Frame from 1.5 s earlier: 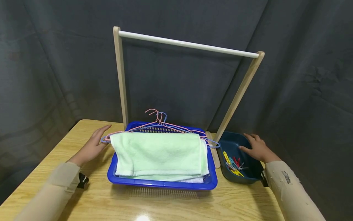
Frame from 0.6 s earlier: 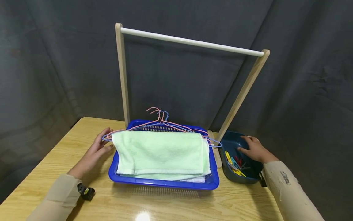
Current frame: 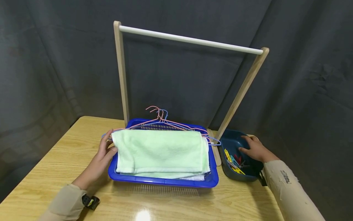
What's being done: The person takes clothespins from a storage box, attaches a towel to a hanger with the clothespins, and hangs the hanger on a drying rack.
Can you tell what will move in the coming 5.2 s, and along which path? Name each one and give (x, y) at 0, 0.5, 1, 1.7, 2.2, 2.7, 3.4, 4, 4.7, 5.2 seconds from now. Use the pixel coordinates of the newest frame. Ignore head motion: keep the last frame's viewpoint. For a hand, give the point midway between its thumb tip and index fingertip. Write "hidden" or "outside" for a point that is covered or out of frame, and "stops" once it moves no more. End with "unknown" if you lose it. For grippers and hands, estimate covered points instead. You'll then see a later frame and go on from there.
left hand: (114, 139) (120, 143) stops
right hand: (244, 145) (245, 145) (241, 145) (234, 152) (238, 153) (239, 155) (241, 159) stops

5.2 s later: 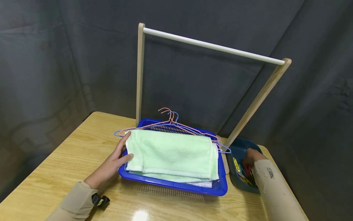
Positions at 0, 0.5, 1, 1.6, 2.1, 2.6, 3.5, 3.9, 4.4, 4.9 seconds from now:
red clothespin: (247, 170) (249, 169) (248, 167) (246, 156) (247, 154) (244, 150) (237, 146) (234, 146) (232, 146) (231, 144)
right hand: (251, 167) (254, 165) (253, 166) (252, 154) (252, 151) (249, 147) (242, 144) (240, 143) (239, 143) (236, 141)

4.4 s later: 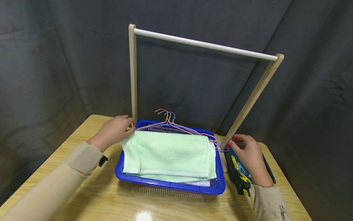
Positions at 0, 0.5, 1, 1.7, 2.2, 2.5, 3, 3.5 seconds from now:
pink wire hanger: (167, 122) (167, 122) (168, 122) (166, 121) (166, 120) (170, 110) (171, 107) (174, 104)
red clothespin: (229, 144) (227, 142) (226, 140) (222, 139) (223, 138) (224, 137) (225, 136) (226, 134)
left hand: (135, 127) (140, 129) (141, 130) (139, 129) (138, 128) (138, 123) (138, 120) (139, 117)
right hand: (235, 140) (233, 139) (232, 138) (230, 139) (231, 138) (232, 136) (232, 135) (233, 132)

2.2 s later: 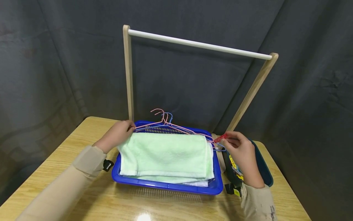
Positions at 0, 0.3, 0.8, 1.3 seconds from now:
pink wire hanger: (163, 121) (167, 110) (168, 108) (170, 104)
left hand: (134, 129) (134, 124) (134, 121) (135, 118)

